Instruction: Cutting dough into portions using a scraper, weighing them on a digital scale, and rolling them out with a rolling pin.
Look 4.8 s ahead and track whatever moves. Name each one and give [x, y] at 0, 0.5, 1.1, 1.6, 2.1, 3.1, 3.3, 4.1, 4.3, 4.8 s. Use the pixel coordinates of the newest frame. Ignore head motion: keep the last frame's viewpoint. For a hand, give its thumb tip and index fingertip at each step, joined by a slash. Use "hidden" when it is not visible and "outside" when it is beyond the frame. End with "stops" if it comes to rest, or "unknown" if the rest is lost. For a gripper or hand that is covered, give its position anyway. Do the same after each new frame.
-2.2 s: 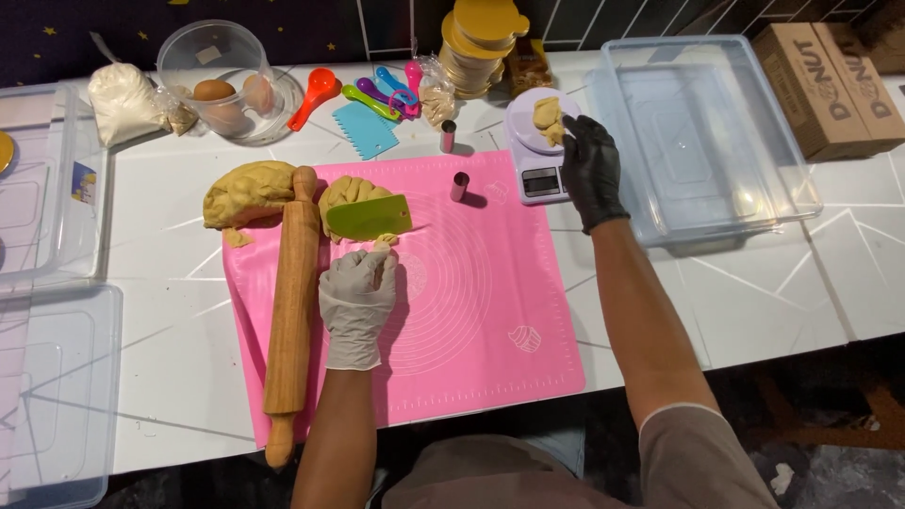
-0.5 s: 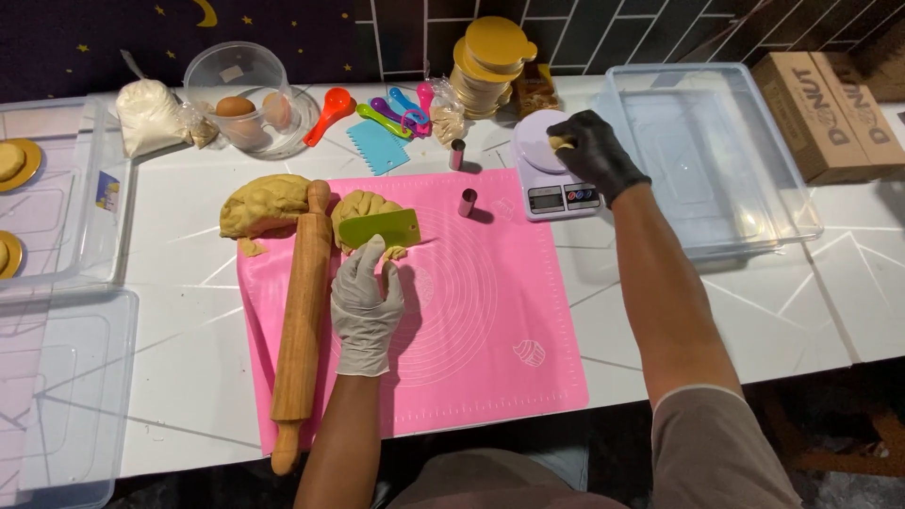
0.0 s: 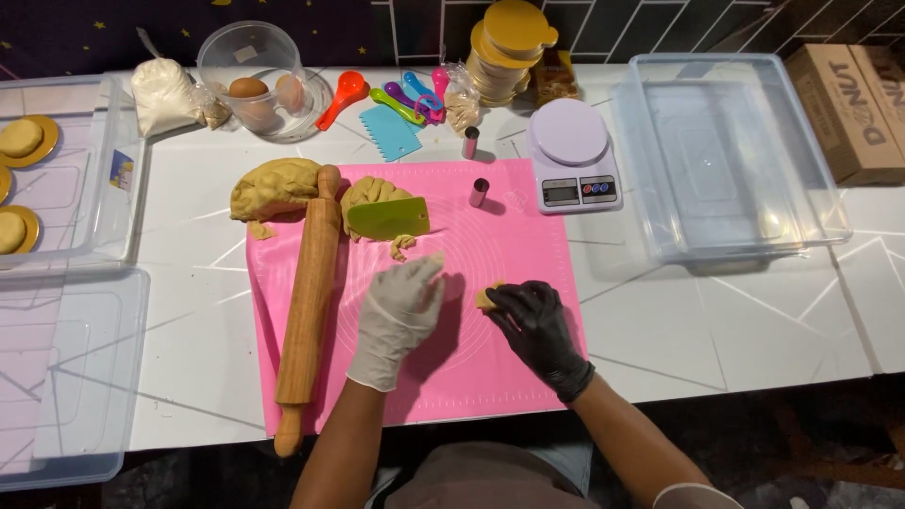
wooden rolling pin: [310, 304] [310, 304] [310, 304] [309, 294] [325, 306] [480, 343] [478, 320] [480, 334] [475, 306] [468, 282]
small dough portion: [488, 298] [502, 301] [493, 310] [507, 295] [493, 347] [486, 300] [486, 300] [486, 300] [486, 300] [481, 281]
left hand: [439, 279]/[444, 263] [487, 313]/[495, 290] [384, 300]/[346, 270] [340, 317]/[296, 313] [340, 360]/[289, 307] [465, 357]/[447, 308] [462, 298]/[439, 282] [461, 325]/[439, 311] [442, 270]/[430, 257] [436, 227]/[427, 229]
right hand: [489, 312]/[485, 292] [503, 318]/[508, 284] [482, 337]/[485, 286] [489, 295]/[491, 270] [484, 342]/[467, 340] [516, 330]/[531, 310] [514, 291]/[531, 283] [515, 318]/[519, 271] [506, 264]/[514, 231] [506, 230]/[523, 245]

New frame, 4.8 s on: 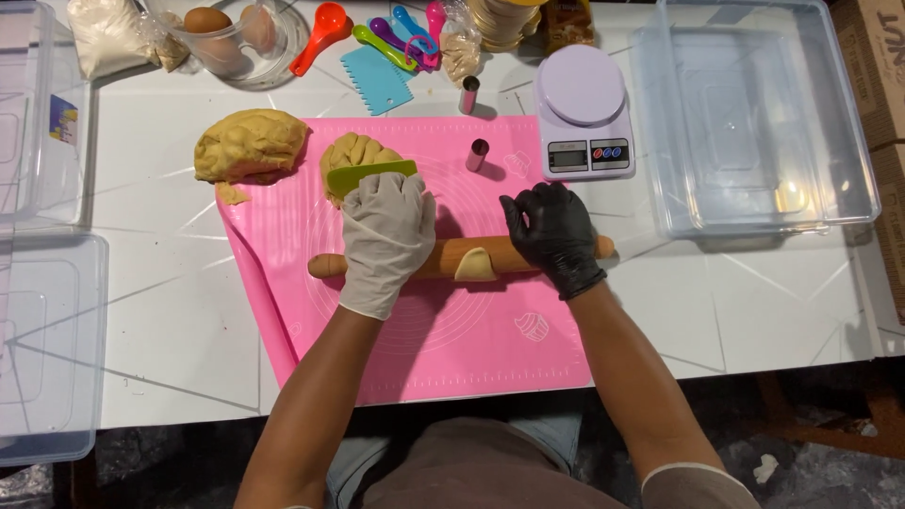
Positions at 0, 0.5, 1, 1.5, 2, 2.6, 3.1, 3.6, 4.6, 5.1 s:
wooden rolling pin: [461, 259] [472, 329] [470, 332] [462, 261] [463, 263] [476, 352] [476, 382] stops
small dough portion: [475, 264] [474, 295] [474, 295] [474, 295] [474, 295] [474, 295] [472, 294] [473, 306] [477, 341] [495, 322]
left hand: [427, 197]/[417, 199] [455, 337]/[428, 280] [465, 352]/[434, 289] [435, 184]/[403, 131] [442, 208]/[431, 158] [448, 361]/[445, 342] [453, 392]/[464, 399] [459, 392]/[462, 403] stops
right hand: [505, 200]/[523, 217] [513, 332]/[529, 290] [505, 338]/[530, 285] [499, 186]/[520, 164] [511, 195]/[524, 198] [533, 336]/[534, 326] [471, 254]/[471, 243] [470, 275]/[470, 251] [465, 352]/[467, 337] [505, 315]/[490, 326]

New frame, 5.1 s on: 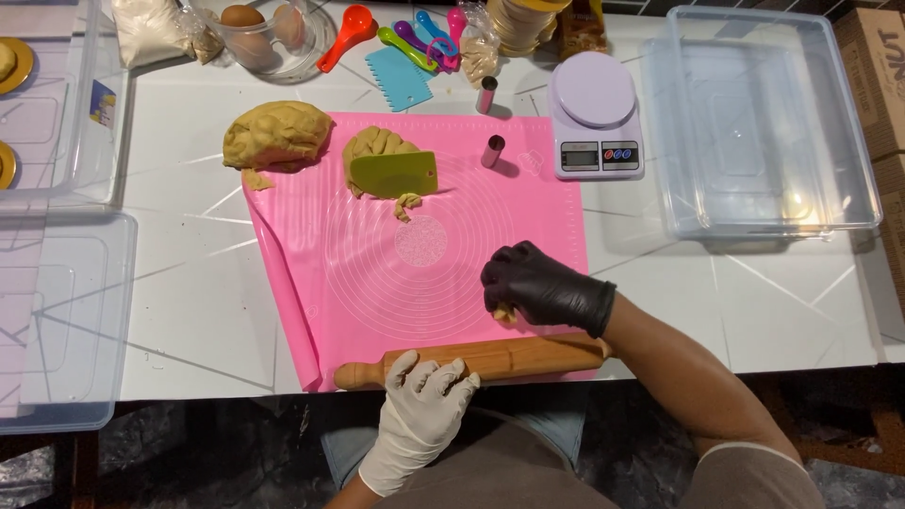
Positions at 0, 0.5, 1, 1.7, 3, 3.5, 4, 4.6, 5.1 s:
wooden rolling pin: [485, 361] [484, 353] [483, 344] [491, 328] [490, 286] [490, 328] [494, 297] [483, 231] [482, 229]
small dough portion: [503, 311] [512, 302] [514, 293] [514, 293] [514, 293] [522, 326] [520, 274] [509, 233] [509, 229]
left hand: [472, 372]/[469, 381] [469, 370]/[464, 330] [461, 368]/[460, 316] [479, 346]/[464, 294] [475, 260]/[445, 231] [478, 341]/[450, 306] [479, 282]/[447, 286] [453, 160]/[440, 137] [460, 171]/[468, 174]
right hand: [514, 303]/[499, 312] [526, 305]/[506, 301] [575, 353]/[562, 310] [539, 320]/[554, 268] [536, 249]/[549, 228] [549, 332]/[562, 286] [560, 276]/[573, 220] [536, 154]/[544, 117] [539, 141]/[545, 137]

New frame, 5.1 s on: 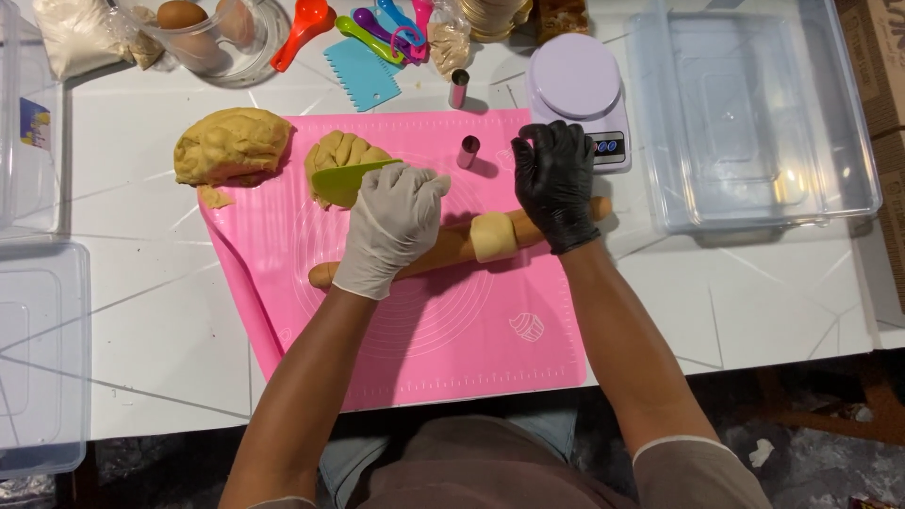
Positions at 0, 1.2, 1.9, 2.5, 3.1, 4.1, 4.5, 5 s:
wooden rolling pin: [461, 243] [473, 352] [465, 246] [476, 273] [479, 348] [478, 330] [478, 337] [478, 361]
small dough portion: [492, 236] [513, 351] [497, 239] [506, 281] [520, 352] [505, 341] [516, 319] [505, 322]
left hand: [432, 186]/[441, 186] [490, 383]/[468, 309] [414, 172]/[410, 126] [471, 241]/[458, 196] [464, 365]/[479, 325] [470, 334]/[455, 294] [469, 348]/[458, 301] [460, 383]/[462, 345]
right hand: [518, 144]/[525, 137] [559, 367]/[558, 316] [528, 164]/[548, 111] [539, 234]/[540, 188] [528, 366]/[559, 328] [513, 348]/[512, 323] [519, 290]/[513, 277] [508, 291]/[505, 279]

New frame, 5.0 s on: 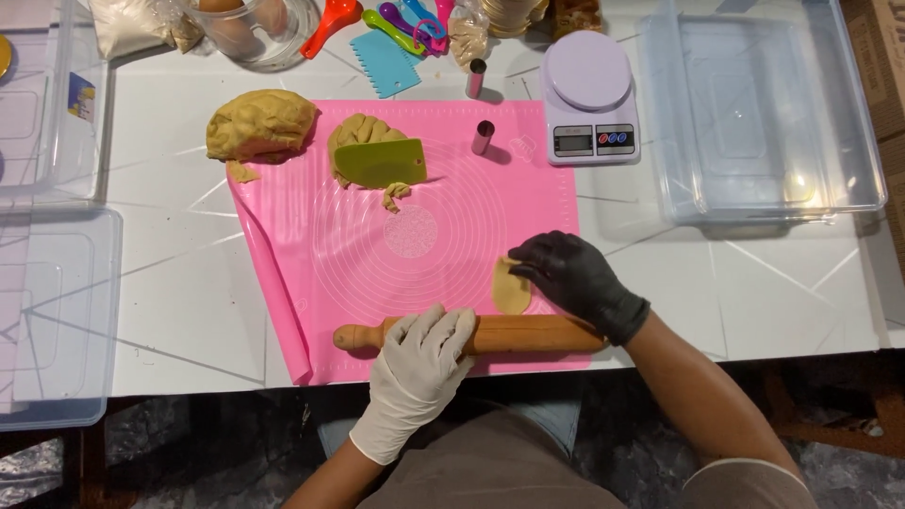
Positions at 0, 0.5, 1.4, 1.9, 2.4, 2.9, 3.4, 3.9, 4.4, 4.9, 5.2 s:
wooden rolling pin: [484, 334] [483, 334] [483, 251] [483, 258] [483, 292] [481, 322] [485, 292] [477, 235] [485, 272] [486, 328] [484, 329]
small dough portion: [511, 286] [510, 284] [521, 261] [521, 261] [521, 261] [521, 261] [521, 261] [512, 223] [512, 257] [523, 311] [521, 309]
left hand: [465, 357]/[468, 315] [445, 357]/[470, 314] [462, 191]/[459, 160] [475, 229]/[461, 184] [478, 287]/[464, 228] [473, 330]/[463, 271] [484, 281]/[463, 220] [468, 174]/[448, 112] [487, 254]/[463, 195] [495, 370]/[478, 294] [494, 378]/[479, 298]
right hand: [514, 271]/[512, 259] [522, 307]/[511, 299] [534, 211]/[546, 160] [530, 250]/[550, 197] [536, 307]/[541, 262] [530, 355]/[542, 313] [537, 291]/[548, 243] [528, 179]/[545, 135] [533, 263]/[539, 216] [559, 378]/[549, 326] [568, 377]/[547, 323]

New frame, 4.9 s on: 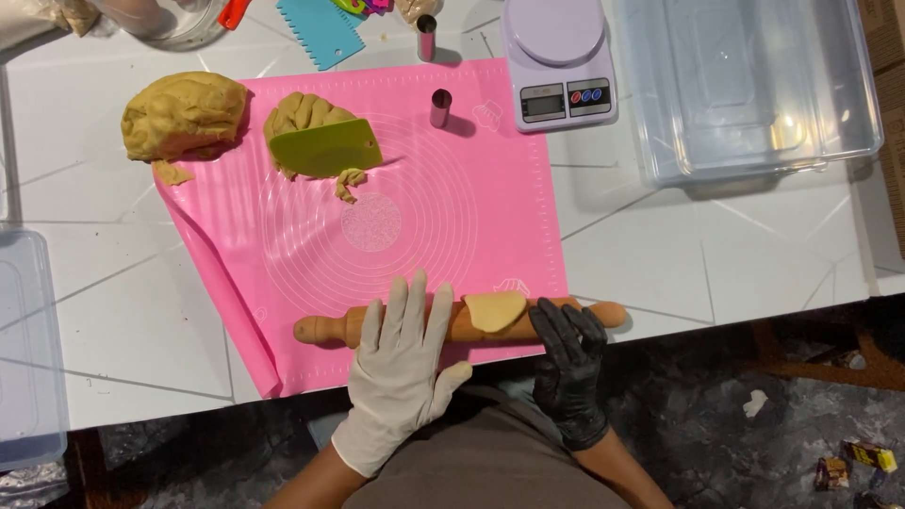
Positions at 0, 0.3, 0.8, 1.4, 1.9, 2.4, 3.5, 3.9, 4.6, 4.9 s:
wooden rolling pin: [461, 322] [460, 323] [453, 230] [451, 233] [455, 309] [457, 322] [458, 265] [460, 312] [454, 218] [456, 222]
small dough portion: [495, 311] [492, 306] [474, 220] [479, 238] [475, 257] stops
left hand: [473, 368]/[449, 288] [472, 377]/[450, 294] [465, 207]/[420, 124] [460, 208]/[415, 138] [472, 358]/[449, 289] [455, 363]/[450, 317] [483, 288]/[433, 205] [414, 326]/[403, 282] [373, 140]/[305, 80] [375, 167]/[364, 115]
right hand: [542, 367]/[530, 311] [552, 366]/[528, 309] [518, 164]/[525, 113] [508, 195]/[511, 152] [535, 350]/[529, 292] [527, 344]/[533, 307] [510, 257]/[528, 199] [542, 344]/[540, 299] [517, 141]/[524, 90] [518, 155]/[528, 110]

